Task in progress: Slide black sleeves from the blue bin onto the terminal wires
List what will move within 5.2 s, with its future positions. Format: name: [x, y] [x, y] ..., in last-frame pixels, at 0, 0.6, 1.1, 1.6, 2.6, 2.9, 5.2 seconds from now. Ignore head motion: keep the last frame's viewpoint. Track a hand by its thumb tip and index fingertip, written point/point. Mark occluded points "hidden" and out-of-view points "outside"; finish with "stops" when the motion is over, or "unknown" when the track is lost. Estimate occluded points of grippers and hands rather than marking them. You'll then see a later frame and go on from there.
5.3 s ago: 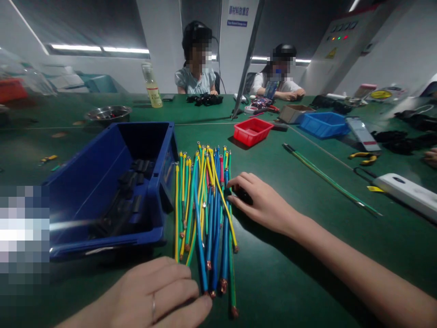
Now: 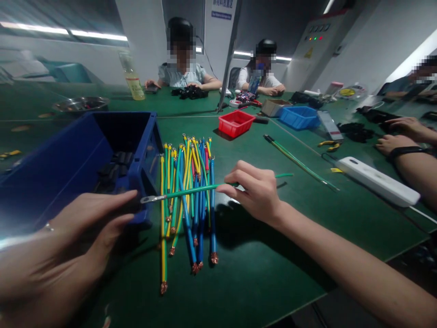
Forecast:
long green terminal wire: [215, 187] [217, 204] [206, 192] [189, 198] [253, 148] [261, 157] [291, 167]
black sleeve: hidden hidden [168, 211] [163, 218] [234, 116] [248, 137] [261, 139]
right hand: [214, 192]/[224, 189] [207, 219]/[222, 207] [213, 199]/[224, 194] [208, 205]/[220, 200] [255, 150]/[255, 138] [265, 161]/[263, 158] [212, 187]/[209, 184]

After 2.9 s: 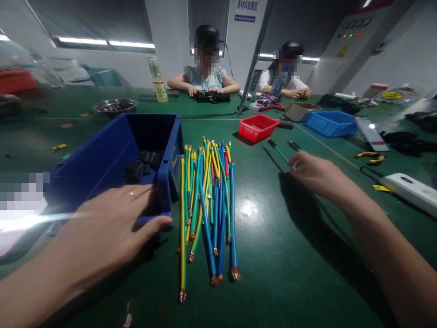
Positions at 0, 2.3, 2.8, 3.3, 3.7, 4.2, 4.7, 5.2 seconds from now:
long green terminal wire: [292, 167] [333, 182] stops
thick blue terminal wire: [232, 219] [234, 219] [250, 211] [260, 181] [252, 180] [237, 217] [234, 219] [227, 219]
black sleeve: [272, 143] [287, 146] stops
right hand: [292, 170]/[289, 166] [233, 194]/[229, 190] [244, 190]/[243, 183] [265, 182]/[258, 177] [253, 183]/[242, 176] [251, 213]/[237, 212] [248, 215]/[232, 210] [246, 215]/[227, 210]

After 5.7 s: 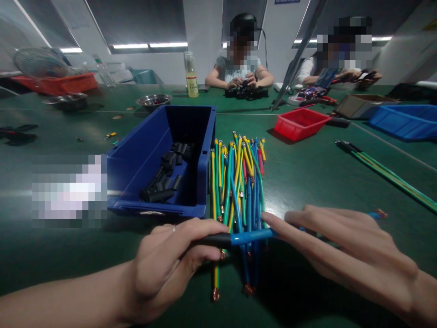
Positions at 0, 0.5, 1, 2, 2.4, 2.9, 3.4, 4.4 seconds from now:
thick blue terminal wire: [290, 231] [279, 237] [279, 226] [276, 234] [273, 238] [285, 244] [308, 260] [316, 174]
black sleeve: hidden hidden hidden [231, 241] [233, 246] [230, 254] hidden [294, 149]
left hand: [222, 251]/[229, 232] [219, 258]/[226, 242] [215, 240]/[220, 210] [224, 247]/[231, 231] [221, 252]/[232, 235] [229, 250]/[225, 264] [235, 259]/[218, 293] unknown
right hand: [307, 238]/[265, 216] [318, 248]/[268, 222] [284, 224]/[270, 214] [273, 235]/[258, 231] [269, 241]/[256, 236] [291, 258]/[259, 235] [293, 276]/[256, 242] [304, 178]/[293, 162]

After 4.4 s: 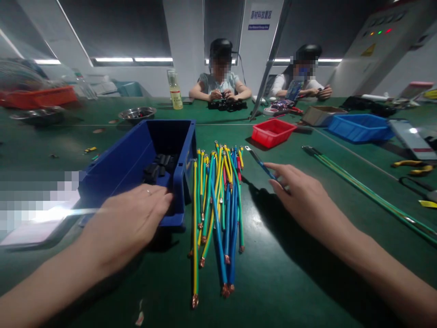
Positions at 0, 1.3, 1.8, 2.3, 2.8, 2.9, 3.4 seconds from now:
thick blue terminal wire: [275, 178] [299, 175] [318, 170] [343, 178] stops
short red terminal wire: [238, 167] [238, 167] [238, 167] [238, 167] [241, 169] [243, 176] [255, 186]
black sleeve: [257, 158] [285, 160] [301, 153] [311, 151] stops
right hand: [271, 182]/[262, 168] [304, 177]/[292, 172] [323, 172]/[311, 169] [246, 205]/[227, 180] [246, 197]/[238, 184] [253, 192]/[248, 191] [258, 193]/[251, 188]

